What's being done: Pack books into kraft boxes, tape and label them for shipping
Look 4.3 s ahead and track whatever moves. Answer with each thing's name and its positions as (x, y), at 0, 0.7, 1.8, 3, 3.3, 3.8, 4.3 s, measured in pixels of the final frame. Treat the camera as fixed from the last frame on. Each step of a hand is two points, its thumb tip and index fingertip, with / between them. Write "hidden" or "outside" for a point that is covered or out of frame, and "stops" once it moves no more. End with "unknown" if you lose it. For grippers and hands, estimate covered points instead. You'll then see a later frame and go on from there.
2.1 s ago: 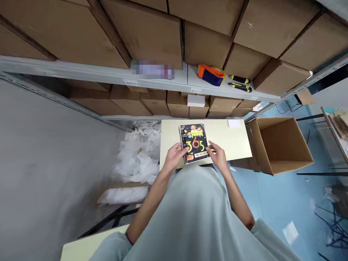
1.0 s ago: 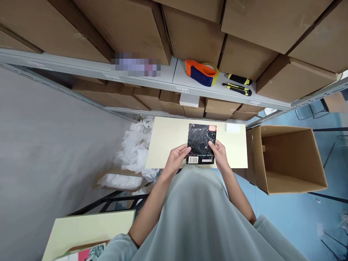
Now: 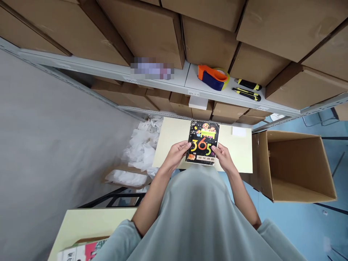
black 365 book: (203, 143) (188, 139) (200, 141) (204, 147) (194, 146) (175, 134) (166, 126)
left hand: (192, 143)/(195, 144) (177, 141)/(179, 139) (185, 147)/(184, 142) (190, 140)/(191, 137) (199, 152)/(206, 147) (170, 152)/(175, 146) (151, 157)/(156, 152)
right hand: (212, 147)/(207, 143) (197, 140)/(202, 133) (202, 150)/(201, 144) (219, 143)/(202, 150) (205, 140)/(193, 148) (171, 136)/(176, 138) (172, 132)/(177, 131)

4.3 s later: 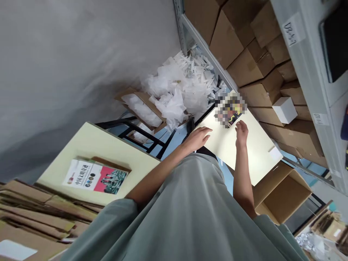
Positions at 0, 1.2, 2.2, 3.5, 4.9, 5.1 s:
white foam wrapping sheet: hidden (193, 98) (191, 98) (186, 111) (235, 141) (234, 140)
right hand: (237, 122)/(238, 120) (192, 114)/(191, 111) (192, 107)/(189, 105) (189, 126)/(186, 121) (251, 154)/(254, 151) (238, 149)/(244, 143)

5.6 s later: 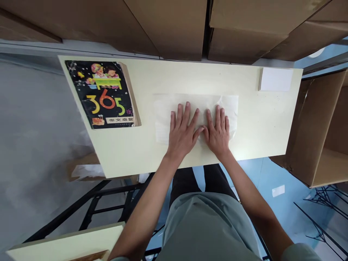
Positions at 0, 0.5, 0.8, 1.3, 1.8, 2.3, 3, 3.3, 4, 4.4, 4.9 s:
black 365 book: (103, 96) (103, 96) (103, 96) (94, 100) (161, 123) (171, 122) (171, 120) (172, 121) (169, 119) (172, 124) (143, 128)
white foam wrapping sheet: (196, 118) (205, 121) (214, 122) (214, 122) (214, 122) (211, 122) (213, 119) (216, 120) (173, 116) (176, 124) (154, 128)
left hand: (202, 129)/(194, 111) (196, 129)/(189, 110) (113, 124)/(104, 107) (72, 105)/(69, 111) (142, 131)/(144, 133) (158, 127)/(154, 131) (158, 129)/(154, 132) (159, 130)/(154, 131) (130, 124)/(147, 129) (146, 128)/(150, 130) (115, 130)/(118, 128)
right hand: (202, 127)/(207, 110) (208, 126)/(213, 109) (155, 124)/(153, 107) (126, 115)/(124, 105) (175, 130)/(181, 129) (233, 122)/(239, 119) (235, 122)/(237, 123) (237, 122)/(236, 124) (136, 129)/(138, 130) (185, 121)/(196, 121) (117, 123)/(142, 118)

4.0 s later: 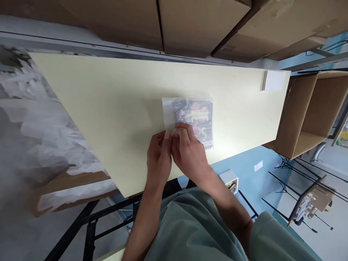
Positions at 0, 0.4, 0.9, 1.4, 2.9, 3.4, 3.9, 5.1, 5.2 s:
black 365 book: (194, 122) (194, 126) (179, 135) (106, 108) (122, 101) stops
white foam wrapping sheet: (188, 117) (190, 125) (181, 132) (116, 105) (119, 96) stops
left hand: (165, 133)/(172, 134) (173, 133)/(173, 135) (153, 141)/(151, 138) (53, 116)/(74, 112) outside unknown
right hand: (171, 137)/(170, 137) (212, 123)/(216, 121) (179, 136)/(187, 126) (112, 105)/(133, 105) outside outside outside outside/(329, 199) outside/(330, 168)

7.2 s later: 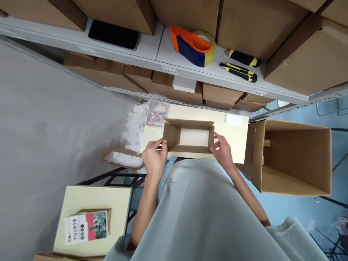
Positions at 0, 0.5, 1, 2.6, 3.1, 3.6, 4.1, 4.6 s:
orange and blue tape dispenser: (192, 46) (192, 46) (192, 46) (192, 46) (192, 46) (190, 44) (178, 114) (174, 146)
left hand: (165, 141)/(166, 139) (173, 141)/(178, 139) (172, 135)/(174, 128) (168, 123)/(167, 121) (167, 109)/(171, 100) (172, 82)/(177, 73) (159, 131)/(162, 126) (154, 151)/(159, 144)
right hand: (212, 144)/(211, 132) (195, 155)/(200, 143) (204, 142)/(216, 129) (198, 131)/(198, 131) (190, 97)/(194, 97) (188, 59)/(193, 47) (164, 123)/(174, 116) (159, 155)/(168, 147)

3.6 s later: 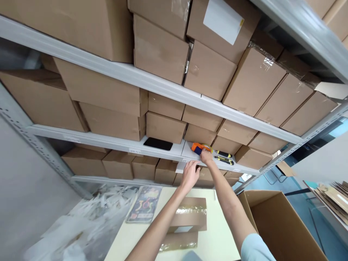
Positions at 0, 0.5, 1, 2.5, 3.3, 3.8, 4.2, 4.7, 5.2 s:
orange and blue tape dispenser: (201, 149) (201, 189) (202, 220) (203, 243) (184, 204) (182, 207) (181, 208) (185, 208) hidden
left hand: (197, 168)/(201, 163) (191, 205)/(191, 201) (191, 225)/(192, 218) (183, 229)/(184, 233) (167, 210)/(167, 214) (167, 212)/(165, 218) (170, 214)/(167, 214) (173, 213)/(172, 214) (173, 214)/(170, 214)
right hand: (202, 156)/(203, 151) (197, 196)/(197, 192) (196, 228)/(195, 224) (206, 255)/(214, 256) (186, 205)/(194, 208) (183, 209)/(193, 211) (182, 209)/(192, 212) (184, 213)/(192, 215) unknown

